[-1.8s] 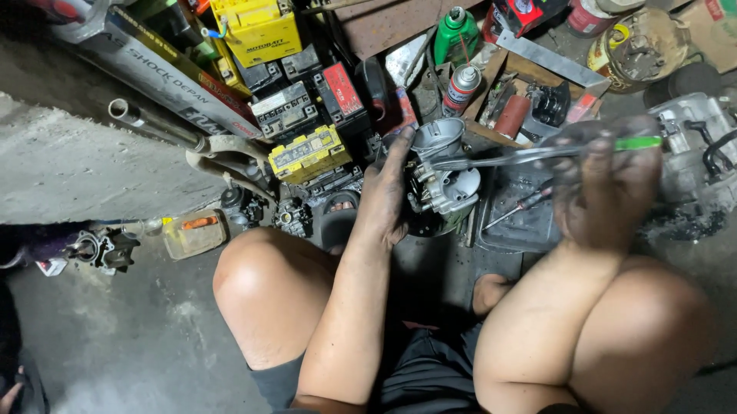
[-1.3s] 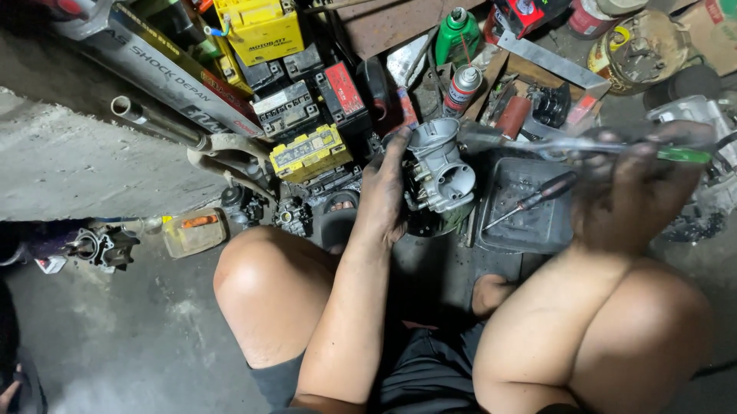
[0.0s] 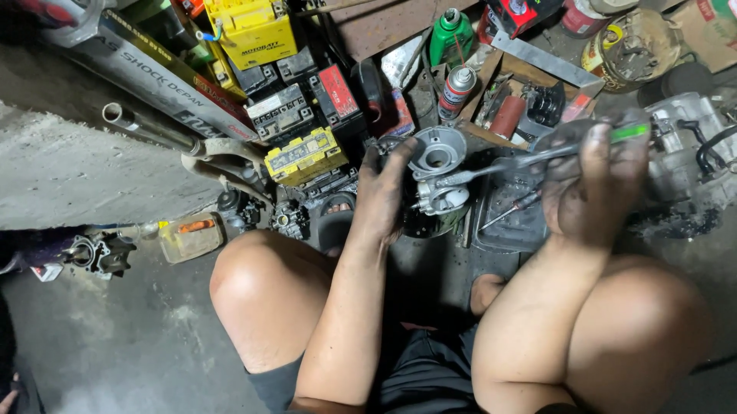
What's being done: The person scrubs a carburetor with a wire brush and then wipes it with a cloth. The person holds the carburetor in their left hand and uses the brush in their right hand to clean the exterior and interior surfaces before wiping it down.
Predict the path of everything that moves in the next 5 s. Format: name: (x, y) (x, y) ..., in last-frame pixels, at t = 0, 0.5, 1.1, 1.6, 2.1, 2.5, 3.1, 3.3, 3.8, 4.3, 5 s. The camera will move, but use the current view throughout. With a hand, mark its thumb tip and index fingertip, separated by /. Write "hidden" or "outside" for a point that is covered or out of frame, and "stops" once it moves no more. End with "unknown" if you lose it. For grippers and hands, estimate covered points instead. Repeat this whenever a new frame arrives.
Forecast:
silver metal carburetor: (438, 173) (419, 171) (412, 179) (411, 176) (405, 170) (397, 143) (376, 140) (374, 142) (382, 144) (402, 142) (421, 150)
green-handled brush: (541, 156) (542, 154) (543, 165) (552, 164) (549, 163) (526, 153) (435, 146) (435, 132) hidden hidden hidden
green cloth rag: (451, 220) (451, 220) (451, 220) (451, 220) (451, 220) (451, 220) (451, 220) (451, 220) (451, 220) (437, 209) (485, 195)
left hand: (410, 148)/(381, 150) (380, 149)/(399, 144) (376, 146)/(406, 140) (370, 145)/(400, 142) (364, 145)/(393, 140) (359, 137)/(373, 136) (341, 131)/(339, 141) (341, 135)/(338, 145) (348, 138)/(332, 156) (372, 131)/(360, 141) (390, 136)/(380, 142)
right hand: (592, 130)/(608, 117) (596, 131)/(615, 107) (599, 146)/(614, 131) (604, 141)/(626, 125) (594, 145)/(624, 128) (544, 136)/(562, 121) (438, 134)/(447, 120) (437, 125)/(446, 112) (418, 164)/(424, 148) (468, 176)/(470, 171) (533, 158)/(529, 141)

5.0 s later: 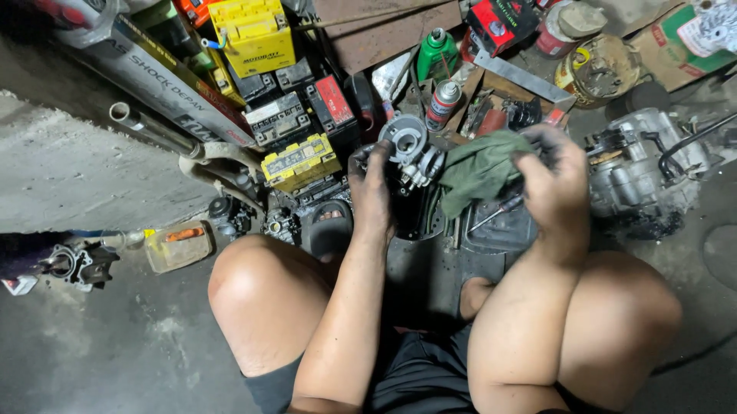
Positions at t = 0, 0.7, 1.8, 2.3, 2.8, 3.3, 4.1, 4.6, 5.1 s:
silver metal carburetor: (411, 153) (480, 148) (530, 176) (519, 166) (501, 159) (474, 143) (472, 143) (473, 128) (466, 138)
green cloth rag: (481, 169) hidden outside hidden outside (553, 193) (554, 188) (548, 118) (533, 80)
left hand: (383, 139)/(372, 146) (472, 144)/(428, 102) (538, 150)/(515, 133) (525, 140)/(499, 128) (499, 141)/(480, 127) (471, 109)/(454, 103) (467, 109)/(456, 99) (464, 104)/(451, 90) (464, 100)/(452, 86)
right hand: (514, 158)/(510, 142) (471, 198)/(487, 112) (527, 194)/(592, 126) (535, 160)/(551, 120) (513, 142)/(525, 119) (490, 110)/(494, 90) (490, 109)/(488, 88) (488, 101)/(498, 81) (481, 102)/(492, 86)

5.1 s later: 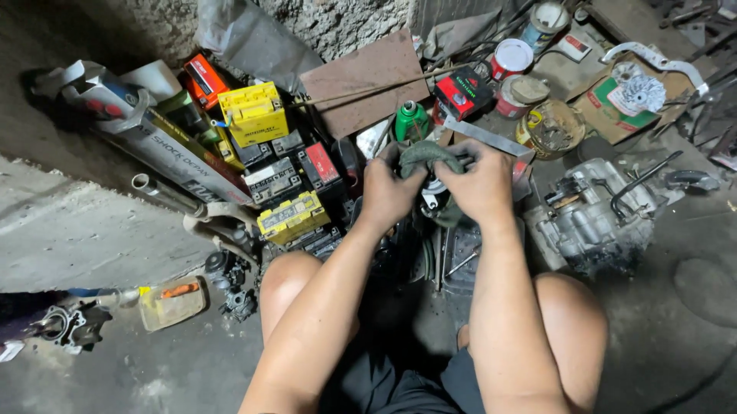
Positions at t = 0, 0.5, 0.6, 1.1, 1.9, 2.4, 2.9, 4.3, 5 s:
silver metal carburetor: (432, 193) (433, 197) (438, 192) (436, 193) (418, 172) (431, 171) (434, 183) (446, 147) (448, 145)
green cloth rag: (428, 158) (430, 162) (433, 161) (432, 161) (407, 147) (409, 149) (438, 158) (409, 165) (410, 166)
left hand: (425, 165)/(416, 155) (430, 167)/(411, 148) (430, 168)/(416, 145) (426, 170)/(420, 151) (398, 158)/(388, 152) (412, 161)/(403, 139) (434, 170)/(437, 153) (422, 165)/(406, 158) (418, 170)/(403, 155)
right hand: (440, 165)/(447, 153) (442, 173)/(449, 160) (444, 171)/(452, 159) (441, 174)/(450, 161) (434, 163)/(450, 192) (433, 152)/(447, 159) (425, 177)/(451, 158) (446, 183)/(489, 135) (441, 183)/(478, 123)

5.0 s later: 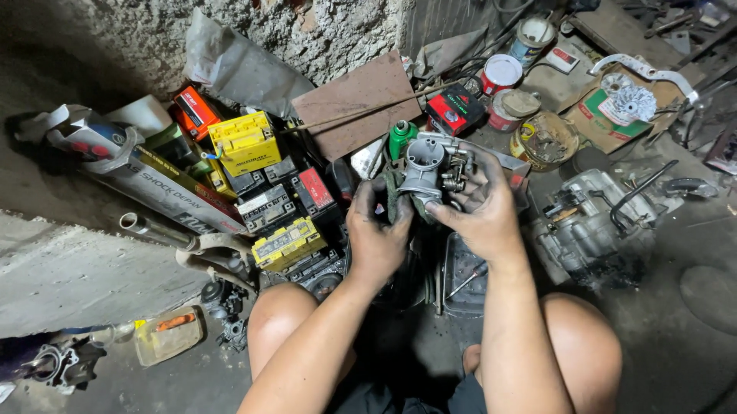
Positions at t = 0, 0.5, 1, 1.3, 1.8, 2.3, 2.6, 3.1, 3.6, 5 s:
silver metal carburetor: (435, 173) (432, 166) (432, 171) (417, 194) (377, 177) (384, 177) (394, 178) (407, 189) (401, 189) (399, 192)
green cloth rag: (397, 195) (414, 214) (421, 230) (419, 243) (433, 212) (459, 181) (478, 172) (499, 179) (435, 203) (457, 220)
left hand: (405, 200)/(390, 185) (406, 195)/(385, 192) (359, 170)/(391, 179) (409, 173)/(412, 175) (354, 157)/(373, 165) (353, 153)/(385, 175) (369, 164)/(395, 177) (388, 184)/(380, 179) (396, 186)/(378, 174) (367, 170)/(370, 179)
right hand: (430, 212)/(465, 149) (424, 211)/(471, 150) (427, 217)/(468, 149) (416, 242)/(437, 161) (441, 209)/(435, 195) (477, 184)/(474, 166) (507, 182)/(500, 154) (513, 186)/(512, 162) (425, 228)/(426, 202) (477, 209)/(465, 195)

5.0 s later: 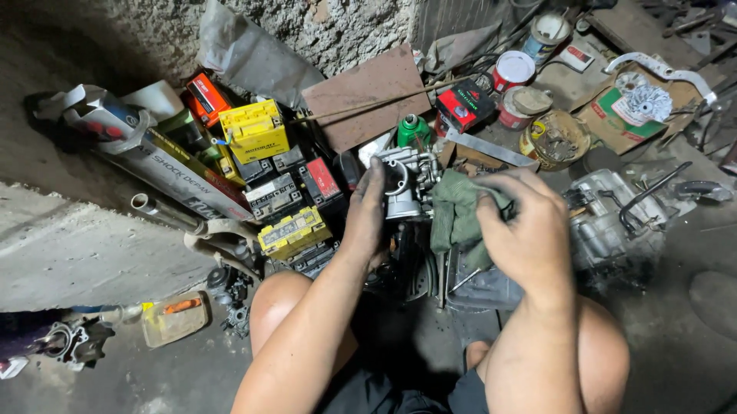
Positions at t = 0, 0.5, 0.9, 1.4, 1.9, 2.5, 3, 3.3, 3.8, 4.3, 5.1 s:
silver metal carburetor: (405, 184) (406, 189) (409, 192) (404, 184) (427, 192) (431, 205) (423, 203) (406, 194) (397, 194) (409, 189) (399, 187)
green cloth rag: (463, 212) (437, 199) (433, 222) (438, 218) (455, 225) (464, 192) (497, 182) (486, 191) (495, 200) (478, 195) (436, 224)
left hand: (374, 160)/(377, 170) (381, 172)/(385, 157) (380, 178)/(393, 170) (388, 171)/(384, 164) (381, 172)/(386, 177) (392, 183)/(413, 178) (371, 186)/(415, 174) (341, 174)/(401, 156) (330, 178)/(396, 161) (368, 189)/(375, 176) (411, 196)/(370, 174)
right hand: (484, 201)/(472, 187) (435, 217)/(418, 191) (438, 228)/(418, 201) (440, 225)/(424, 205) (457, 208)/(452, 186) (460, 207)/(458, 186) (508, 173)/(519, 160) (503, 172)/(501, 160) (501, 169)/(517, 154) (473, 202)/(491, 162) (436, 221)/(431, 195)

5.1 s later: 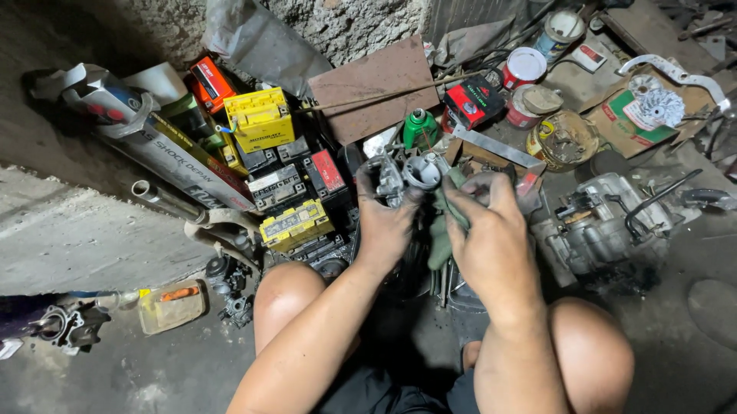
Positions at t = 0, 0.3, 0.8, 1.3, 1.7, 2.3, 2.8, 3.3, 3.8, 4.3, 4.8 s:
silver metal carburetor: (411, 181) (406, 176) (413, 187) (404, 180) (418, 194) (421, 195) (418, 201) (427, 214) (439, 207) (430, 201) (397, 183)
green cloth rag: (447, 221) (447, 232) (458, 213) (463, 228) (455, 213) (477, 226) (458, 205) (467, 230) (481, 207) (474, 235) (442, 192)
left hand: (423, 190)/(381, 165) (407, 188)/(367, 166) (430, 214)/(381, 171) (404, 200)/(367, 166) (444, 226)/(406, 163) (454, 234)/(406, 161) (455, 243)/(414, 166) (460, 263)/(431, 174) (466, 255)/(432, 166) (466, 233)/(420, 165) (428, 196)/(387, 163)
right hand: (448, 217)/(444, 190) (453, 223)/(446, 202) (455, 217)/(448, 182) (472, 219)/(467, 197) (450, 212)/(445, 195) (487, 223)/(471, 201) (461, 230)/(453, 219) (461, 239)/(458, 200) (491, 192)/(484, 177) (494, 190)/(486, 179) (453, 214)/(446, 160)

